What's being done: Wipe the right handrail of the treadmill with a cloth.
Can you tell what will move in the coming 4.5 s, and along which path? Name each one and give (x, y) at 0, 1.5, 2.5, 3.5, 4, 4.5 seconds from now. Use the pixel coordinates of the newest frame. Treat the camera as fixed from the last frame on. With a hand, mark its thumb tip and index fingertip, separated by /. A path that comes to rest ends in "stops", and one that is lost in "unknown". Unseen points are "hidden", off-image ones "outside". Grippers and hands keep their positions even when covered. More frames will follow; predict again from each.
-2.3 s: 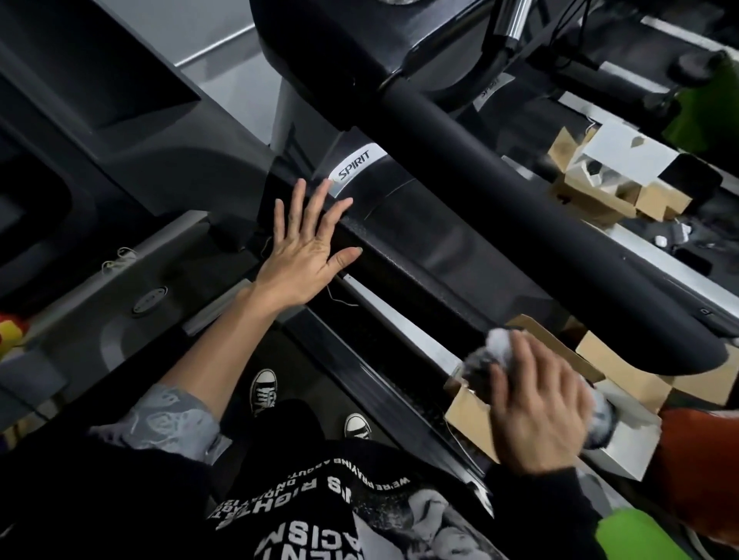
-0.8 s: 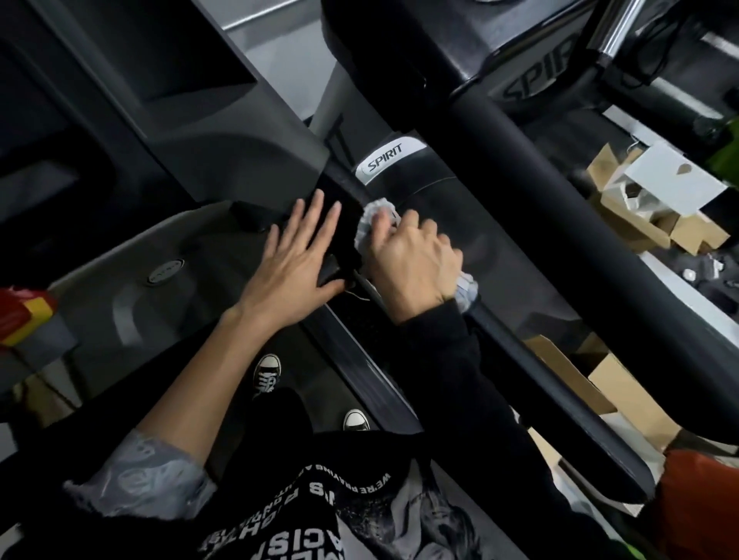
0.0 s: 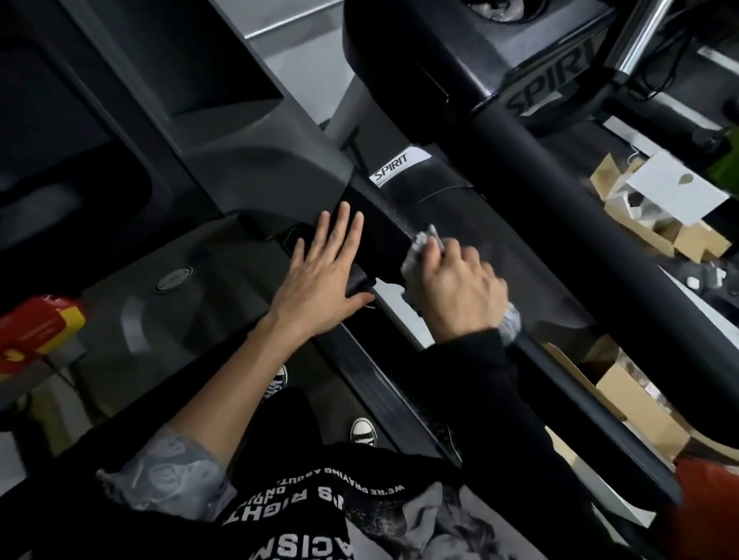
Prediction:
crumpled light grey cloth: (430, 256) (462, 294) (533, 359) (548, 392) (601, 425) (493, 332)
left hand: (375, 292)/(354, 208) (367, 303)/(342, 212) (361, 299)/(341, 214) stops
right hand: (427, 249)/(440, 248) (470, 272)/(473, 272) (551, 335)/(543, 330) (538, 390)/(559, 371) (626, 416)/(606, 418) (515, 317)/(522, 313)

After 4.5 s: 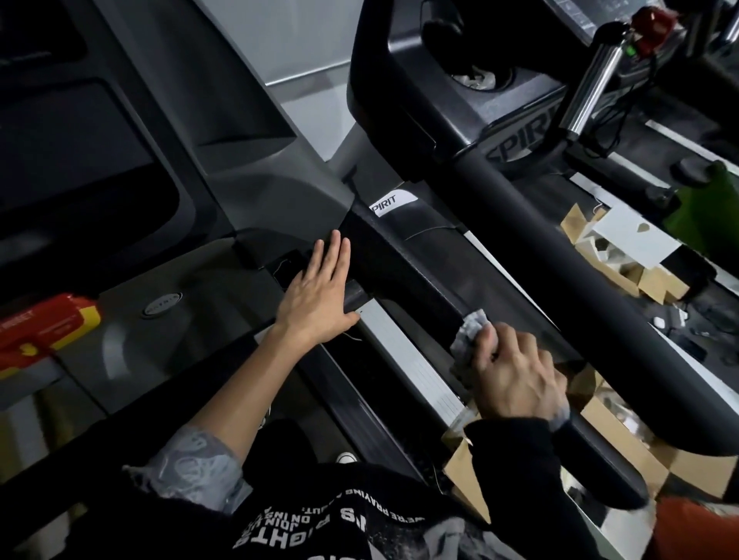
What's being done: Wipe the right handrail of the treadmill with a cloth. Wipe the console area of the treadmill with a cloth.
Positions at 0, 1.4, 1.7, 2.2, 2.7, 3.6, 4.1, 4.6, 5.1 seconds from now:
crumpled light grey cloth: (476, 342) (356, 232) (356, 236) (368, 246) (374, 254) (323, 304) (305, 313) (294, 325) (248, 349)
left hand: (362, 310)/(342, 233) (358, 313)/(327, 236) (358, 312)/(326, 235) (361, 315)/(326, 235) (361, 315)/(328, 236) (298, 352)/(259, 321) (275, 378)/(242, 334) (152, 367)/(153, 399) (138, 365)/(130, 419)
right hand: (494, 326)/(501, 326) (355, 220)/(376, 219) (356, 241)/(375, 222) (366, 250)/(384, 221) (371, 263)/(390, 229) (314, 315)/(309, 296) (299, 310)/(303, 287) (276, 309)/(292, 309) (215, 340)/(245, 338)

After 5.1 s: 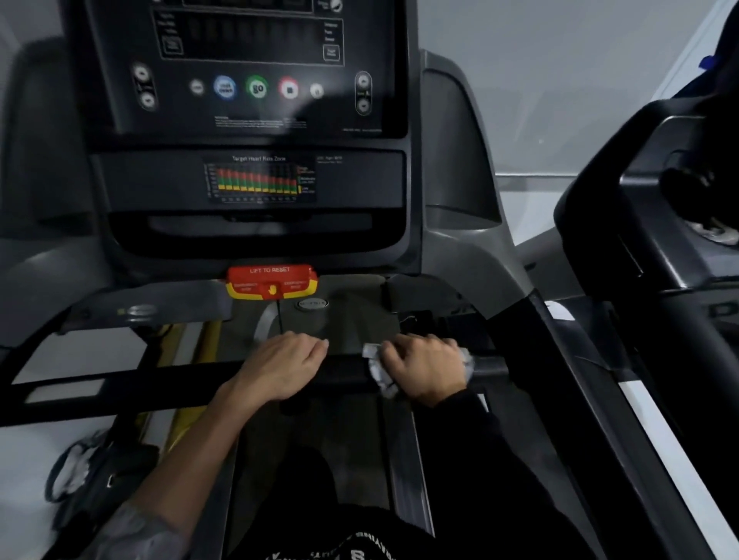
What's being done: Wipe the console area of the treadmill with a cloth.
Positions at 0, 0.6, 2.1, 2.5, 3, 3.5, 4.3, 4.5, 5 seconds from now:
crumpled light grey cloth: (395, 365) (384, 364) (189, 380) (127, 383) (105, 390) (85, 385) outside outside outside
left hand: (328, 333)/(305, 366) (303, 346)/(309, 343) (84, 361)/(104, 381) (38, 360)/(74, 342) (115, 369)/(130, 374) (90, 368)/(111, 369) outside outside outside
right hand: (382, 344)/(393, 356) (372, 337)/(383, 351) (158, 386)/(194, 376) (100, 373)/(137, 380) (192, 327)/(200, 337) (156, 338)/(181, 352) (156, 348)/(182, 353) (156, 346)/(186, 359) (161, 350)/(188, 355)

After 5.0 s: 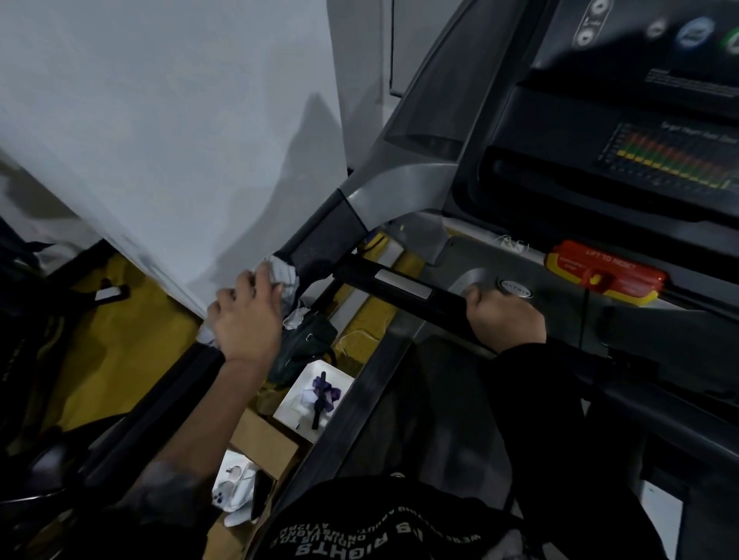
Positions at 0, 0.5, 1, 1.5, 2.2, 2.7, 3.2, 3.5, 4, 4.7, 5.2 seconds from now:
crumpled light grey cloth: (273, 289) (330, 229) (256, 305) (178, 393) (241, 323) (307, 245) (372, 187) (390, 171) (385, 174) (383, 252) (432, 296)
left hand: (273, 287)/(256, 272) (333, 235)/(325, 200) (263, 315)/(246, 292) (188, 392)/(164, 365) (250, 327)/(230, 294) (317, 250)/(304, 217) (376, 193)/(370, 160) (396, 179)/(396, 151) (385, 176)/(395, 151) (388, 254)/(399, 237) (456, 290)/(453, 284)
right hand: (474, 285)/(479, 299) (468, 286)/(468, 292) (467, 284)/(486, 301) (465, 284)/(485, 296) (467, 284)/(474, 295) (471, 296)/(468, 276) (466, 292)/(480, 310) (517, 294)/(525, 324) (517, 297)/(524, 323) (527, 297)/(526, 323) (535, 303)/(530, 321)

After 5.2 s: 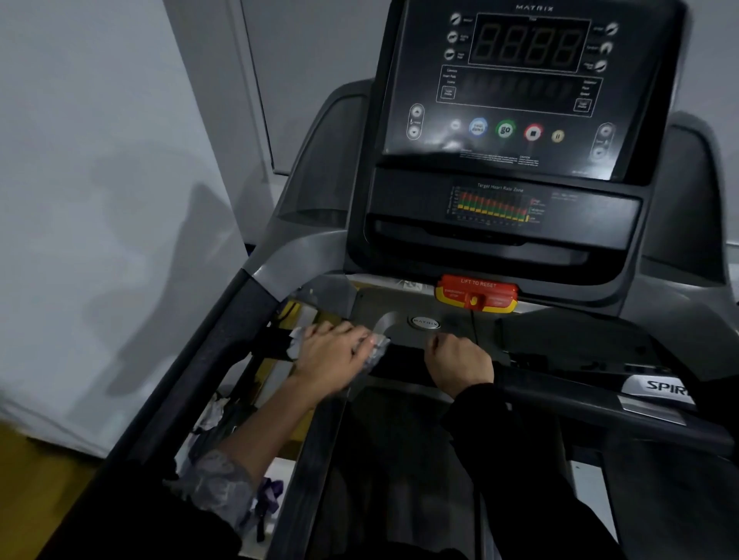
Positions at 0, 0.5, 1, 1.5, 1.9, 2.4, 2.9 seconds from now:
crumpled light grey cloth: (352, 348) (369, 352) (310, 344) (372, 352) (371, 351) (325, 275) (377, 216)
left hand: (371, 336)/(368, 332) (383, 342)/(387, 333) (323, 330)/(321, 323) (388, 339)/(387, 330) (386, 342)/(387, 330) (334, 262)/(331, 253) (387, 201)/(382, 193)

